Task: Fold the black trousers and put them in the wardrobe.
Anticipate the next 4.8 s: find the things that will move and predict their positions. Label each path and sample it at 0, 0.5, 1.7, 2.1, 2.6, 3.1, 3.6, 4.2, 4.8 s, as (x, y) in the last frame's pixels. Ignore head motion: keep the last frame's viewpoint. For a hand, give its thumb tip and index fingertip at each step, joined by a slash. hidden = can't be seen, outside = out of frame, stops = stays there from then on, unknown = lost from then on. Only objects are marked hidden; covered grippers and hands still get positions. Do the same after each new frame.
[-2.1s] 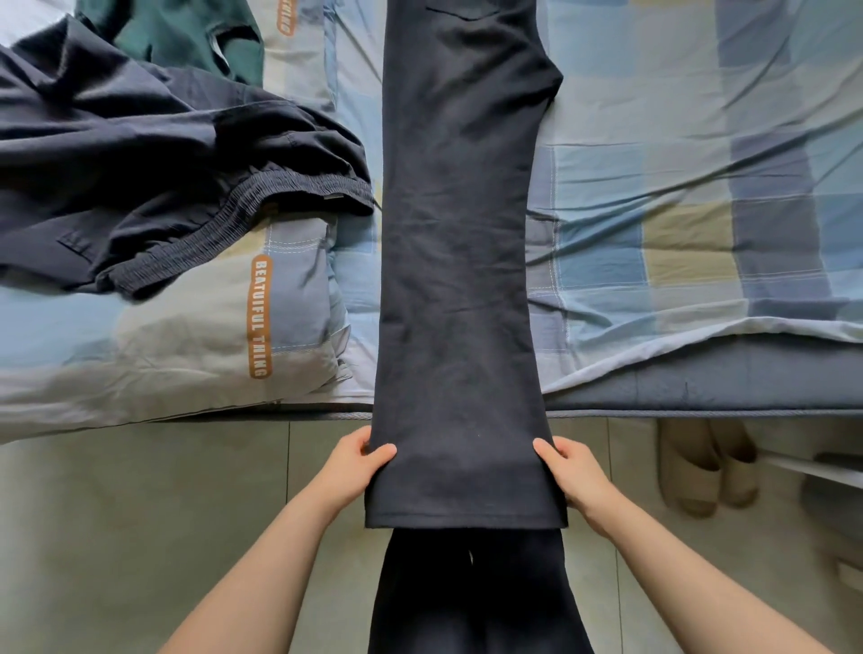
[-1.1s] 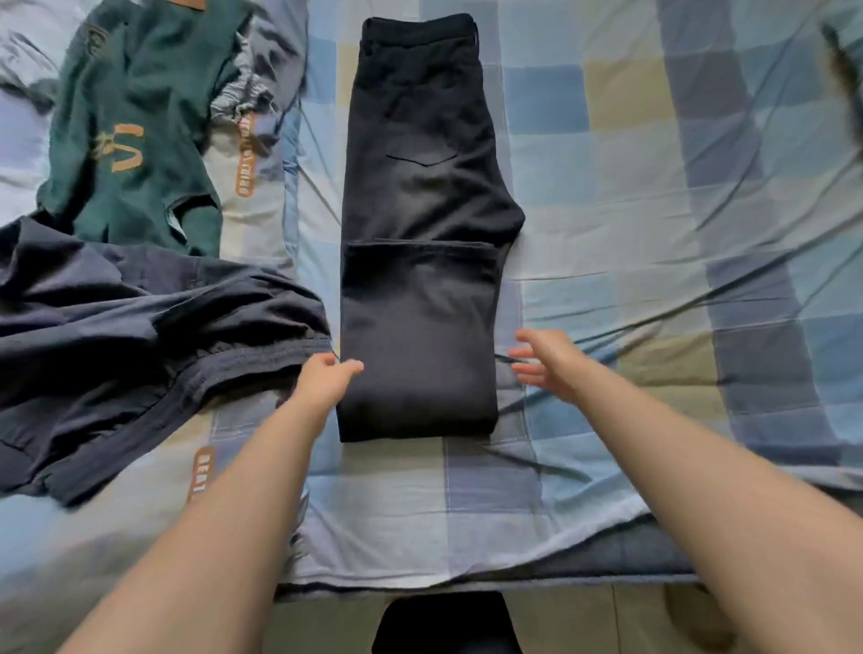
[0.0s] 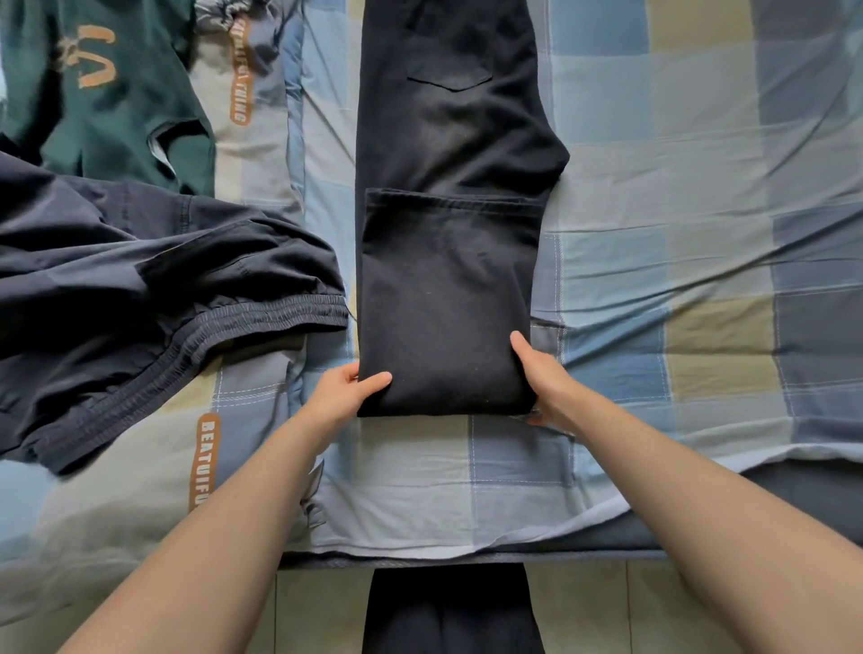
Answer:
black trousers: (452, 196) (445, 213) (498, 320) (478, 216) (465, 212) (466, 290) (470, 241) (469, 280) (458, 302)
left hand: (387, 376)/(386, 370) (376, 404)/(340, 426) outside/(380, 534) (374, 166)/(386, 197) (415, 365)/(399, 356) (398, 474)/(394, 469) (520, 309)/(515, 250) (467, 397)/(468, 394) (524, 299)/(524, 284)
right hand: (510, 334)/(499, 357) (518, 385)/(521, 396) (646, 595)/(604, 561) (640, 165)/(611, 200) (525, 319)/(542, 315) (538, 431)/(534, 402) (595, 348)/(601, 343) (546, 355)/(566, 349) (536, 323)/(519, 365)

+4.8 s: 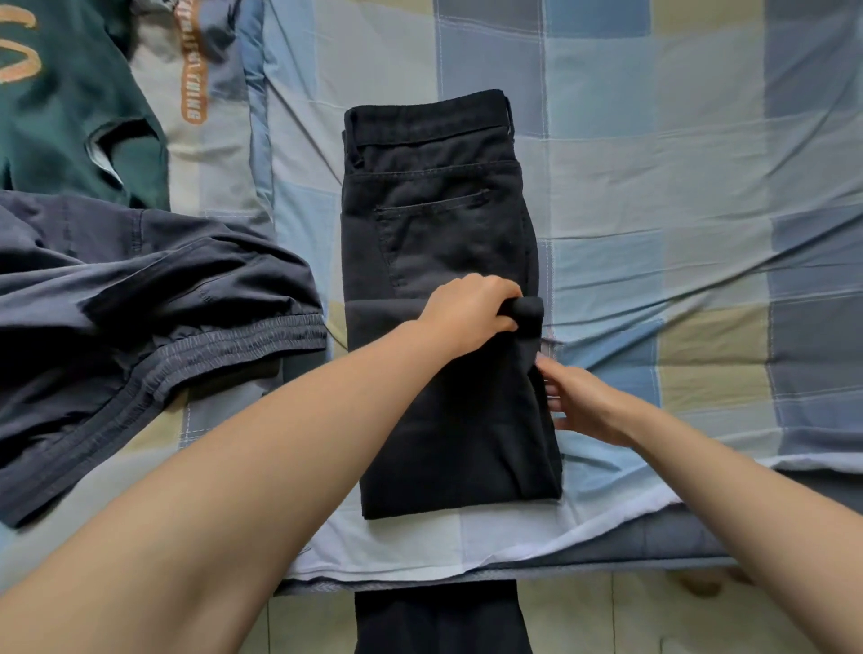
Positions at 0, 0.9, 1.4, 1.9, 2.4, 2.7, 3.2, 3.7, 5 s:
black trousers: (445, 324) (447, 304) (457, 344) (474, 331) (472, 358) (477, 353) (493, 419) hidden hidden
left hand: (515, 321)/(515, 303) (355, 351)/(421, 337) (369, 407)/(432, 391) (400, 382)/(401, 370) (388, 420)/(375, 401) (438, 381)/(403, 334) (413, 415)/(398, 379) outside unknown
right hand: (527, 347)/(510, 386) (539, 322)/(479, 333) (545, 363)/(490, 371) (535, 393)/(529, 371) (565, 384)/(586, 365) (516, 376)/(537, 331) (550, 411)/(584, 367) unknown

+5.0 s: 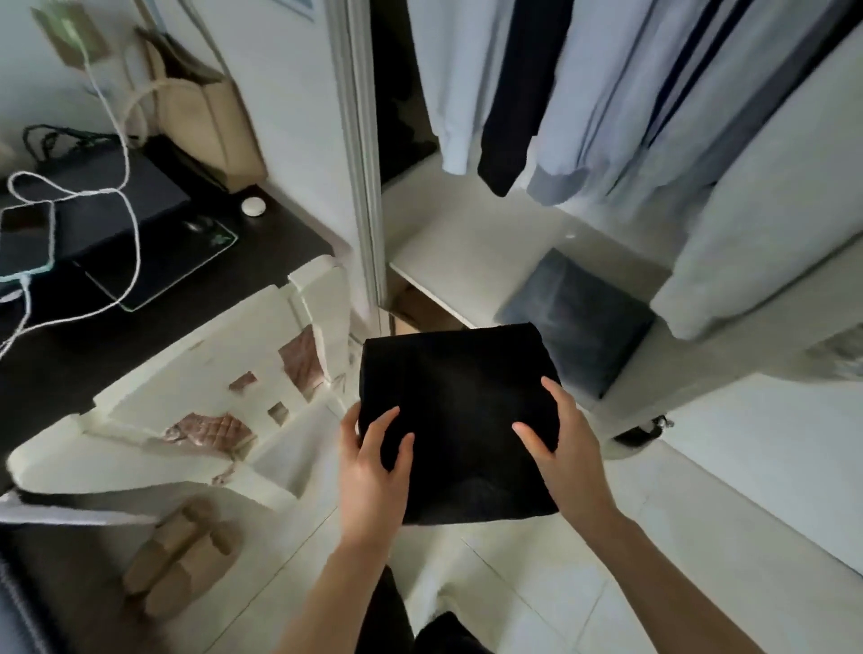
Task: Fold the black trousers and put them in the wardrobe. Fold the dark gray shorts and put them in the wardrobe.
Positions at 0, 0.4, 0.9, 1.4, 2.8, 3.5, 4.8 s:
black trousers: (461, 423) (514, 341) (580, 302) (580, 301) (586, 296) hidden hidden
left hand: (409, 434)/(399, 406) (469, 324)/(479, 320) (510, 331)/(535, 295) (502, 328)/(545, 300) (438, 332)/(443, 322) outside outside
right hand: (515, 423)/(541, 380) (569, 352)/(597, 334) (583, 363)/(616, 327) (599, 363)/(602, 319) (475, 348)/(479, 316) outside outside

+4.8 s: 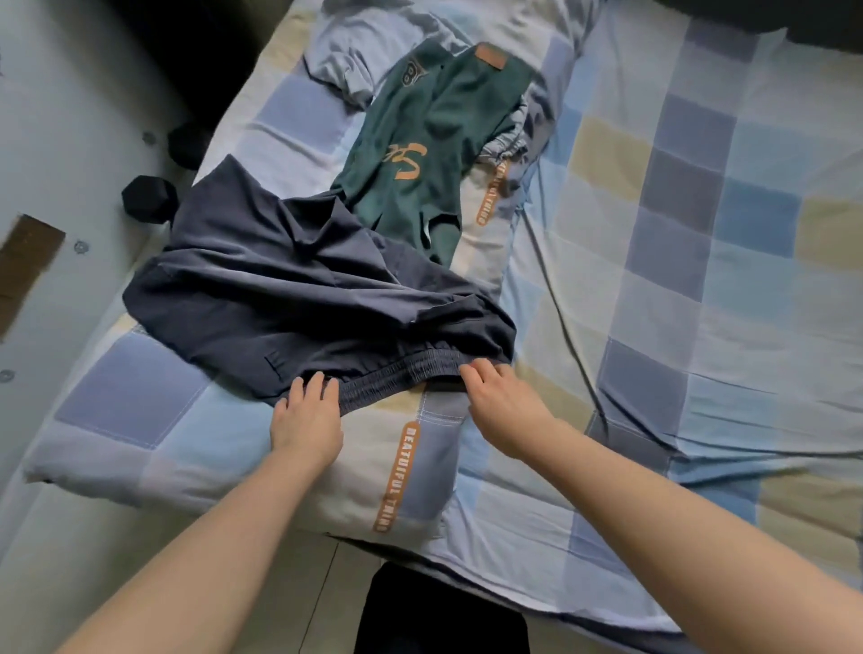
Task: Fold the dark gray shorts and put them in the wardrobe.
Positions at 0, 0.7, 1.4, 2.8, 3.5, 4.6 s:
dark gray cargo shorts: (317, 297) (277, 336) hidden hidden hidden outside
left hand: (327, 416)/(327, 374) (267, 471)/(280, 463) unknown
right hand: (486, 404)/(470, 368) (430, 444)/(425, 432) outside/(793, 442) unknown

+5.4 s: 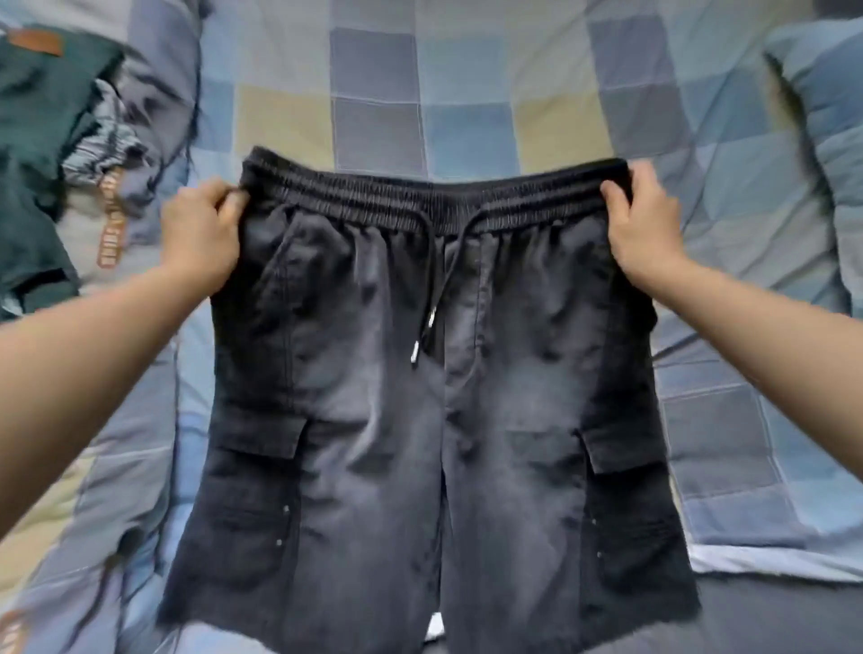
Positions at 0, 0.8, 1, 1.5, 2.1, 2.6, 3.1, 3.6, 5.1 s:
dark gray cargo shorts: (438, 398) (430, 367) (434, 369) (444, 376) (400, 367) (360, 379) (325, 390) (334, 390) (403, 397)
left hand: (233, 192)/(233, 203) (418, 476)/(439, 422) (433, 435)/(430, 410) (523, 444)/(512, 414) (495, 441)/(504, 431) (319, 452)/(317, 458) (185, 476)/(180, 481) (212, 467)/(207, 492) (284, 596)/(274, 558)
right hand: (612, 182)/(617, 183) (611, 408)/(646, 380) (626, 433)/(636, 442) (637, 459)/(653, 434) (553, 296)/(553, 317) (447, 198)/(453, 210) (297, 193)/(298, 204) (442, 321)/(439, 334) (548, 587)/(562, 604)

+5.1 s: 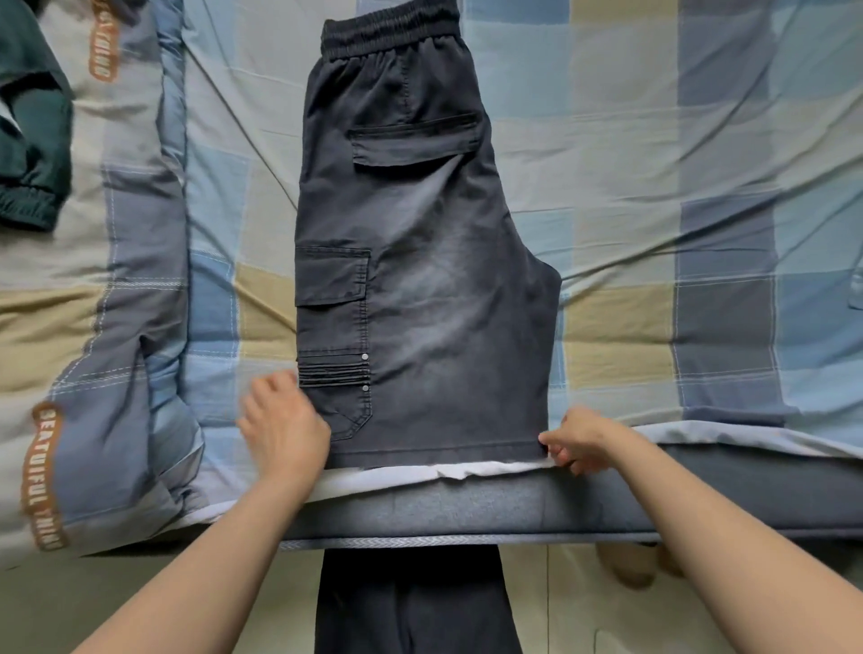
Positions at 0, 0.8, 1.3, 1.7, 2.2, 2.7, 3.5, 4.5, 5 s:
dark gray cargo shorts: (421, 256) (418, 255) (396, 248) (392, 244) (394, 246) (394, 224) (409, 256) (409, 259) (421, 371)
left hand: (301, 424)/(291, 392) (539, 347)/(503, 301) (466, 345)/(463, 360) (418, 402)/(428, 403) (313, 370)/(362, 359) (311, 301)/(326, 303) (330, 368)/(320, 387) (328, 328)/(375, 316) (318, 454)/(373, 424)
right hand: (544, 439)/(555, 452) (521, 270)/(533, 281) (450, 254)/(466, 286) (482, 312)/(449, 293) (483, 348)/(439, 340) (493, 320)/(489, 326) (520, 360)/(533, 382) (514, 316)/(464, 308) (531, 418)/(493, 408)

